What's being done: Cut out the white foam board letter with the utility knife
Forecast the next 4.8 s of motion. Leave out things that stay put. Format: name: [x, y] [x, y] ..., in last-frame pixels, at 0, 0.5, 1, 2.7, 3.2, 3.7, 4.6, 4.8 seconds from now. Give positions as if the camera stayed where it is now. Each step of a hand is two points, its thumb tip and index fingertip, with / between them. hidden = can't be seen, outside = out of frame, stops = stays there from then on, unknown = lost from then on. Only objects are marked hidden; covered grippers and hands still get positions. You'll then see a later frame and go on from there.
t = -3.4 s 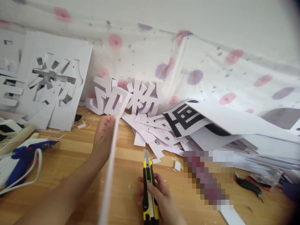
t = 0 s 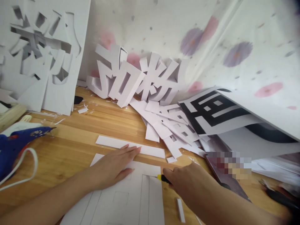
left hand: [132, 169]/[142, 150] [132, 169]/[141, 151] [134, 173]/[143, 153] [142, 194]/[148, 162] stops

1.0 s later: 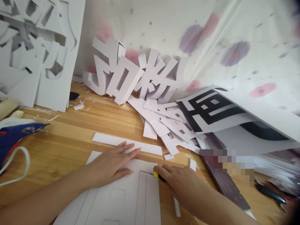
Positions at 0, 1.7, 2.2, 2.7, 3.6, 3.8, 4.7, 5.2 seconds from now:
yellow and black utility knife: hidden hidden [162, 175] [161, 175] [161, 173] [161, 173] [195, 167] outside
left hand: [131, 170]/[140, 150] [139, 190]/[145, 159] [138, 191]/[144, 159] [139, 191]/[145, 159] [138, 192]/[143, 159] [137, 191]/[144, 159] [136, 190]/[145, 159] [140, 192]/[145, 159]

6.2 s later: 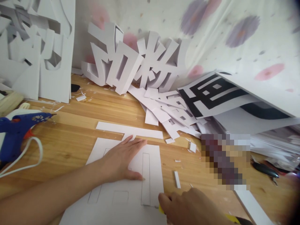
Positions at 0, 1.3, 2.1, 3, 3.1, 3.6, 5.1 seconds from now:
white foam board letter: [122, 184] [123, 177] [120, 177] [123, 181] [123, 181] [123, 180] [126, 186]
yellow and black utility knife: [163, 209] [195, 171] stops
left hand: [145, 180]/[147, 142] [138, 149]/[141, 139] [135, 144]/[142, 129] [133, 153]/[142, 128] [133, 153]/[142, 129] [135, 153]/[142, 129] [139, 153]/[149, 132]
right hand: [173, 205]/[168, 209] [168, 174]/[161, 153] [141, 159]/[145, 142] [146, 157]/[147, 141] [145, 157]/[147, 141] [146, 155]/[146, 140] [146, 150]/[148, 140]

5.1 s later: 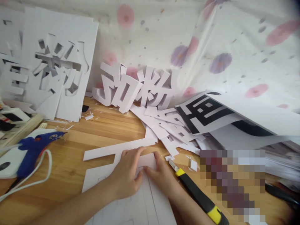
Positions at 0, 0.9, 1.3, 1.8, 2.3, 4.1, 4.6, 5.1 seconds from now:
white foam board letter: [126, 203] [117, 186] [128, 180] [138, 170] [147, 162] [137, 145] [141, 142] [141, 141]
yellow and black utility knife: [196, 192] [196, 192] [196, 192] [196, 192] hidden hidden [138, 163] [137, 161]
left hand: [139, 170]/[148, 149] [129, 153]/[132, 135] [133, 145]/[132, 129] unknown
right hand: [146, 168]/[148, 158] [151, 184]/[147, 167] [168, 158]/[153, 161] [164, 154]/[156, 156] [181, 149]/[177, 140] unknown

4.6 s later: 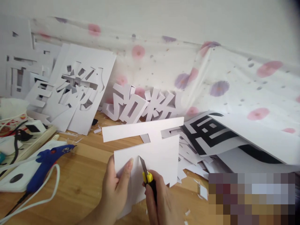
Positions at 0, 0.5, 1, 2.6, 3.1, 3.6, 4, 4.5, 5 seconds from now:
white foam board letter: [152, 161] [152, 160] [152, 161] [147, 159] [147, 160] [140, 200] [138, 219] [140, 223] [140, 223]
yellow and black utility knife: [150, 184] [149, 182] [149, 183] hidden hidden hidden [160, 191] [157, 191] [155, 189]
left hand: [130, 161]/[127, 158] [131, 160]/[127, 158] [131, 160]/[127, 158] [122, 159]/[121, 156] [123, 162]/[123, 160] [134, 160]/[135, 157] [140, 188]/[140, 167] [141, 192]/[142, 169] [142, 192]/[144, 172]

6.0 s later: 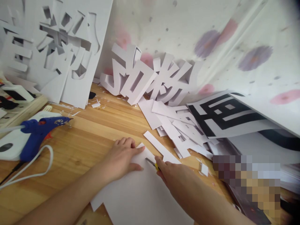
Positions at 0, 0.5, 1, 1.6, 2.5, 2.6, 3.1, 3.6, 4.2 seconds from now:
white foam board letter: [141, 194] [146, 184] [151, 187] [151, 195] [140, 155] [143, 151] [152, 168] [152, 169] [153, 173]
yellow and black utility knife: [158, 167] [204, 174] [212, 183] [203, 179] [213, 192] stops
left hand: [143, 168]/[146, 150] [142, 155]/[145, 143] [144, 163]/[144, 142] [145, 177]/[139, 165] [129, 124]/[122, 123] [128, 122]/[121, 121] [138, 132]/[132, 136] [138, 134]/[131, 136] [140, 137]/[134, 140]
right hand: [162, 170]/[160, 163] [193, 170]/[190, 158] [203, 179]/[201, 168] [194, 174]/[194, 164] [197, 169]/[198, 159] [201, 167]/[200, 156] [143, 157]/[145, 147] [143, 156]/[140, 144] [139, 154]/[143, 152]

